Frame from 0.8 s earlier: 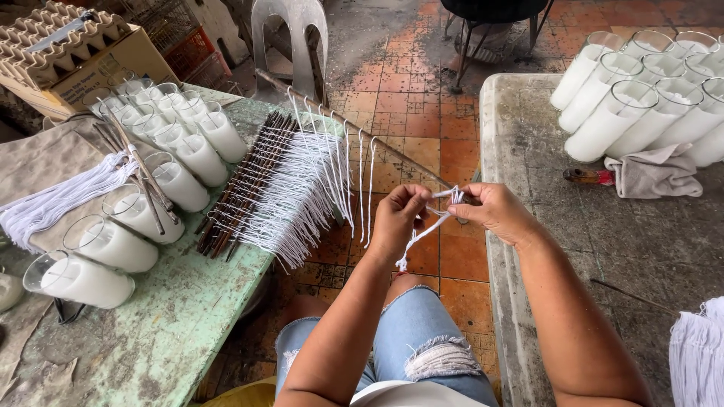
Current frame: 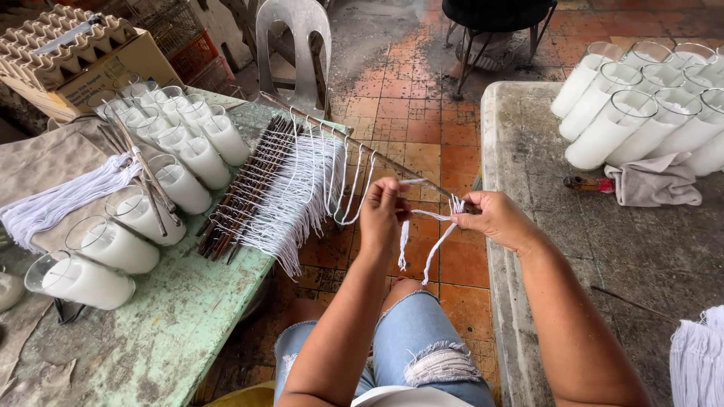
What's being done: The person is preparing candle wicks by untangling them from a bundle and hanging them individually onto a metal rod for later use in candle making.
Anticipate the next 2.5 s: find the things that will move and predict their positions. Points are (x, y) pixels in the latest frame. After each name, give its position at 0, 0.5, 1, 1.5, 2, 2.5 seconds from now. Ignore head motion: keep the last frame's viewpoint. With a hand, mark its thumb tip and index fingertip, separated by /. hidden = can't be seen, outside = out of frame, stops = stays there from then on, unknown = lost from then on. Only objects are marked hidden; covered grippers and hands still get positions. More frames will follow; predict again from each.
thin metal rod with hanging wicks: (369, 150) (369, 147) (394, 136) (388, 127) (373, 134) (388, 122)
single white wick: (404, 217) (373, 202) (389, 198) (382, 177) stops
left hand: (392, 180)/(400, 185) (358, 168)/(363, 171) (370, 262)/(373, 259) (478, 211)/(469, 196) (392, 162)/(396, 165) (369, 267)/(372, 268)
right hand: (453, 220)/(455, 212) (454, 216)/(454, 209) (465, 210)/(467, 204) (469, 203)/(466, 203) (461, 206)/(458, 206) (474, 192)/(464, 192)

